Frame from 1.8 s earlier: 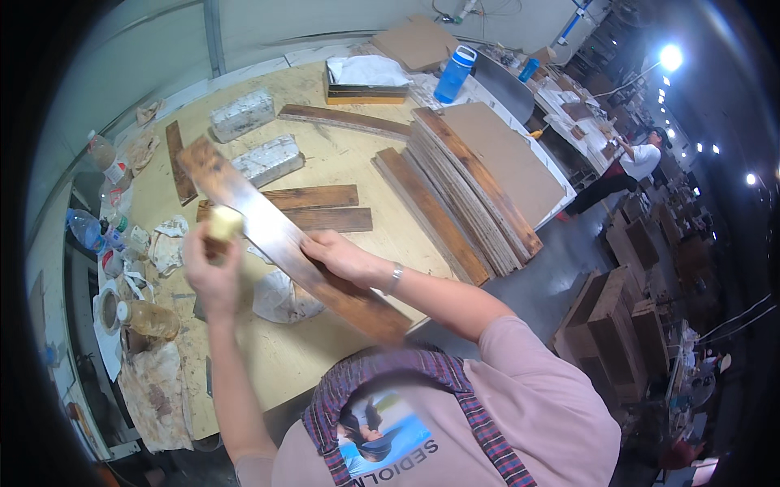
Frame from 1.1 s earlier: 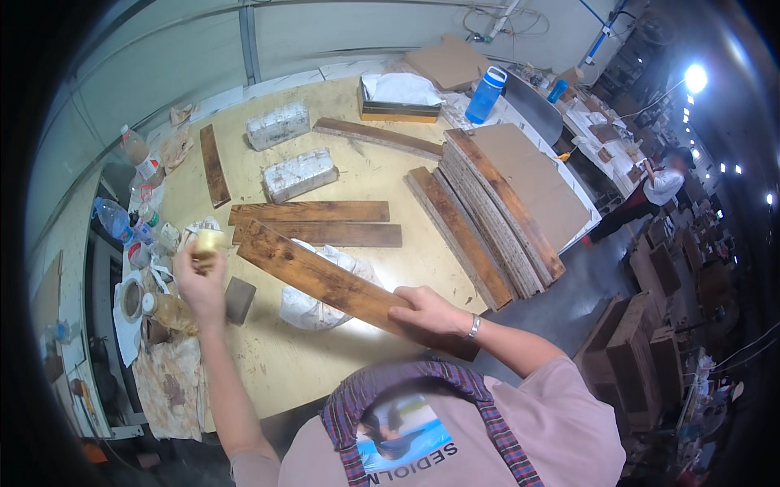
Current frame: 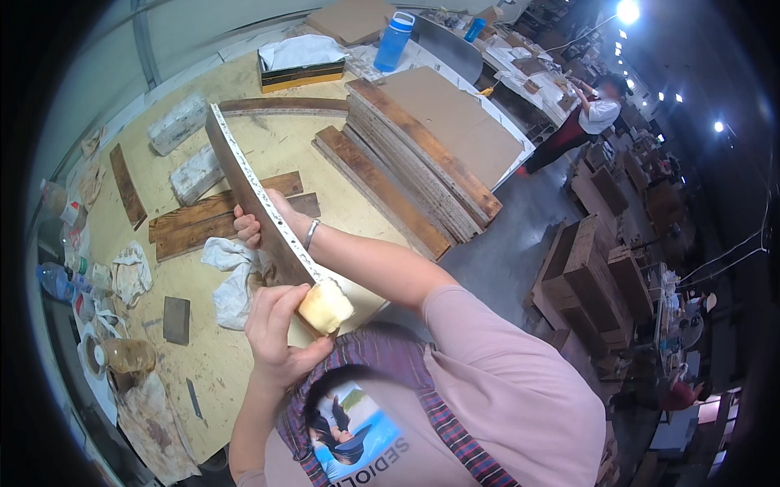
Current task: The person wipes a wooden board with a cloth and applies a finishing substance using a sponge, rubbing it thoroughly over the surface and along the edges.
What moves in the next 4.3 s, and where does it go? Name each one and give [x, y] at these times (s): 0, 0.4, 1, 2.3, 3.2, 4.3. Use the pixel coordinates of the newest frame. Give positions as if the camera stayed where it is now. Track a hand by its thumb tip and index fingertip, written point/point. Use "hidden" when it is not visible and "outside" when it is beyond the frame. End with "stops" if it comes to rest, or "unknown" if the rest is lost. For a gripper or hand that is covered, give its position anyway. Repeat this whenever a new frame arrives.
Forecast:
long brown wooden board: [262, 219] [238, 220] [280, 270] [317, 140] [329, 306] [324, 307]
yellow sponge: [325, 307] [321, 298] [147, 218] [278, 296] [265, 327] [185, 306]
left hand: [320, 328]/[304, 290] [317, 318]/[301, 283] [154, 226]/[141, 220] [268, 312]/[276, 277] [267, 343]/[263, 326] [199, 312]/[180, 297]
right hand: [244, 194]/[240, 212] [234, 216]/[231, 236] [311, 291]/[322, 304] [287, 194]/[272, 212] [333, 298]/[345, 285] [357, 298]/[372, 294]

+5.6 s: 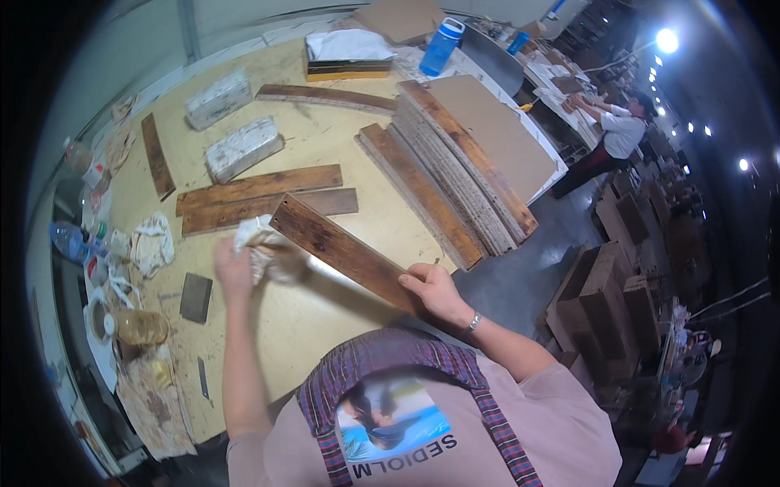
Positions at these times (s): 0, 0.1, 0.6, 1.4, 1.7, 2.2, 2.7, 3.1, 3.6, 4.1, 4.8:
long brown wooden board: [366, 265] [359, 253] [341, 226] [330, 322] [329, 325] [325, 326] [331, 326] [339, 314] [337, 313] stops
large stained white cloth: [268, 250] [244, 219] [279, 249] [266, 273] [266, 273] [266, 273] [266, 273] [275, 280] [248, 244] stops
thin metal blade: [202, 377] [202, 377] [202, 377] [202, 377] [202, 377] [202, 377] [212, 379] [257, 359] [265, 376] [268, 376] [271, 378]
left hand: [249, 252]/[246, 238] [244, 215]/[243, 189] [267, 255]/[266, 235] [236, 329]/[238, 323] [243, 346]/[251, 350] [237, 348]/[248, 355] [215, 385]/[209, 383] [257, 369]/[259, 359] [261, 382]/[260, 376] [270, 384]/[270, 376] [270, 383]/[272, 377]
right hand: [399, 278]/[408, 283] [387, 264]/[392, 270] [370, 230]/[377, 238] [367, 333]/[375, 301] [371, 330]/[375, 296] [369, 325]/[344, 294] [350, 327]/[321, 312] [318, 326]/[295, 313] [288, 333]/[294, 329] [289, 326]/[295, 324] [288, 326]/[295, 324]

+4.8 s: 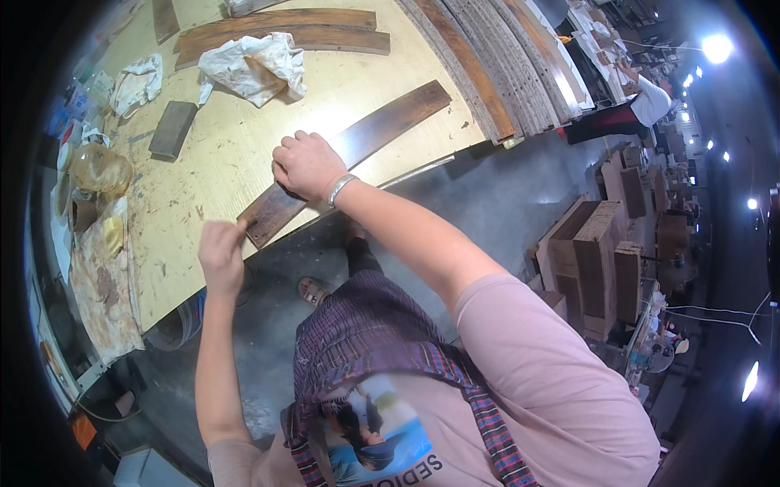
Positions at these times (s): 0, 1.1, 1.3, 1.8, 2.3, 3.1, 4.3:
long brown wooden board: [339, 152] [342, 154] [353, 149] [342, 162] [372, 139] [345, 156] [343, 151]
thin metal blade: [244, 226] [231, 224] [208, 227] hidden hidden [444, 105] [433, 102]
left hand: [240, 238]/[245, 228] [243, 226]/[231, 230] [220, 228]/[210, 226] [195, 243]/[186, 240] [282, 141]/[276, 138] [414, 112]/[420, 110] [408, 113]/[414, 110]
right hand: [279, 165]/[287, 165] [364, 99]/[373, 96] [421, 100]/[433, 97] [422, 128]/[421, 120] [395, 154]/[388, 130] [339, 164]/[325, 139] [337, 167]/[323, 141]

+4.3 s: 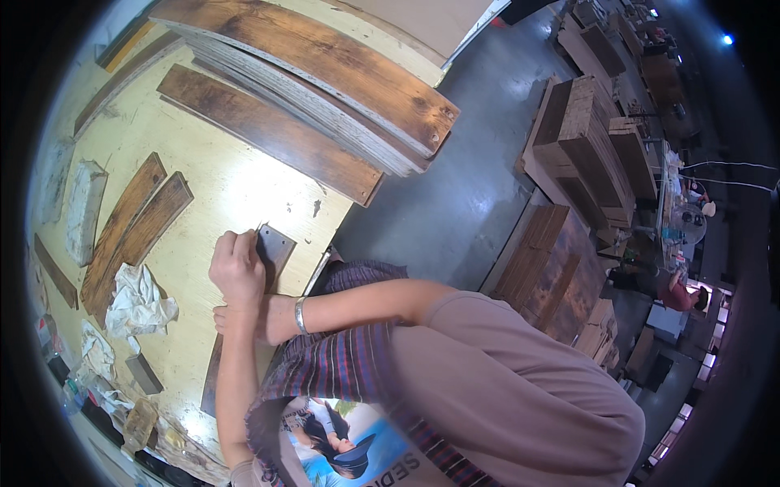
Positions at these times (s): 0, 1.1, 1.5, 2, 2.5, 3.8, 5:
long brown wooden board: [240, 310] [239, 342] [129, 329] [106, 330] [102, 326] [98, 297] [92, 298]
yellow sponge: [175, 439] [175, 439] [178, 436] [174, 435] [194, 440] [157, 429] [207, 434]
thin metal blade: [258, 230] [185, 403] [188, 419] stops
left hand: [253, 245]/[255, 240] [191, 404]/[186, 400] [185, 434]/[176, 441] [189, 439]/[164, 438] [202, 438]/[174, 441] [176, 433]/[148, 431] [214, 438]/[187, 431]
right hand: [245, 337]/[220, 327] [262, 324]/[241, 307] [209, 356]/[178, 310] [97, 331]/[87, 291] [73, 293]/[82, 278] [75, 253]/[79, 247] [78, 259]/[83, 266]

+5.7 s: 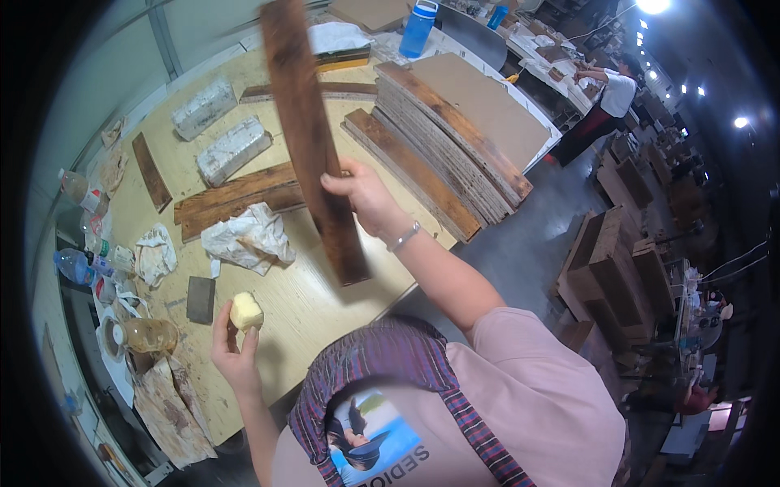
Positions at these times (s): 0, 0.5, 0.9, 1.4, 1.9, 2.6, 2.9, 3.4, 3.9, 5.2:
long brown wooden board: [312, 149] [323, 295] [348, 325] [357, 340] [358, 334] [356, 336] [347, 330] [347, 297] [326, 282] [353, 293]
yellow sponge: [246, 312] [183, 304] [218, 326] [240, 351] [231, 343] [239, 348] [234, 352] [230, 364] [218, 355] [226, 355]
left hand: [252, 330]/[229, 302] [192, 320]/[166, 297] [216, 341]/[204, 311] [232, 367]/[221, 338] [228, 353]/[212, 326] [237, 368]/[226, 339] [239, 372]/[221, 344] [244, 373]/[221, 354] [227, 367]/[206, 350] [243, 364]/[216, 347]
right hand: [322, 175]/[321, 172] [360, 292]/[376, 287] [379, 315]/[396, 307] [389, 331]/[406, 324] [389, 329]/[403, 318] [393, 331]/[409, 320] [397, 324]/[416, 316] [386, 311]/[391, 295] [377, 298]/[369, 303] [376, 289]/[402, 287]

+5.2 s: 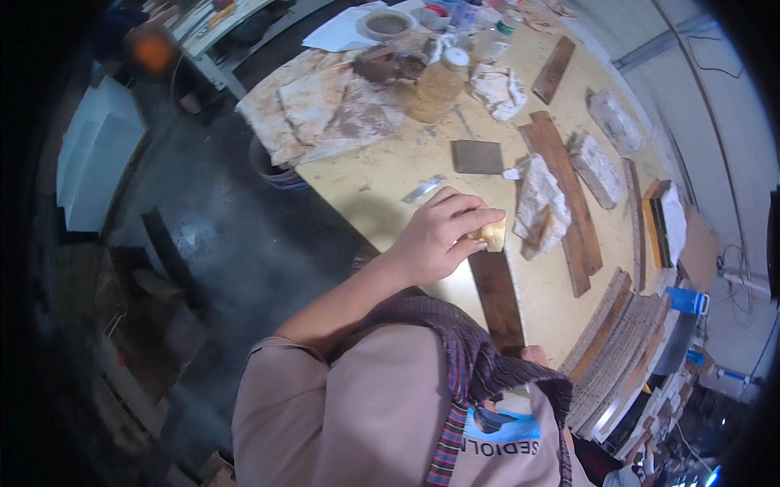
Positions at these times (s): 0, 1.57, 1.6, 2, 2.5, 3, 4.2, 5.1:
long brown wooden board: [503, 319] [498, 321] [498, 321] [530, 315] [512, 300] [578, 214] [621, 269] [626, 292]
yellow sponge: [490, 233] [360, 149] stops
large stained white cloth: [540, 205] [540, 205] [540, 205] [535, 200] [534, 189] [550, 207] [490, 210] [503, 198]
left hand: [468, 244]/[491, 215] [463, 179]/[473, 156] [481, 187]/[490, 164] [519, 217]/[519, 204] [511, 191]/[514, 170] [529, 246]/[559, 228] [483, 221]/[491, 209] [504, 271]/[507, 265]
right hand: [515, 343]/[515, 362] [508, 358]/[507, 376] [508, 360]/[507, 376] [527, 349]/[519, 361] [523, 337]/[521, 355] [589, 248]/[556, 239] [668, 298]/[659, 256] [653, 316]/[642, 274]

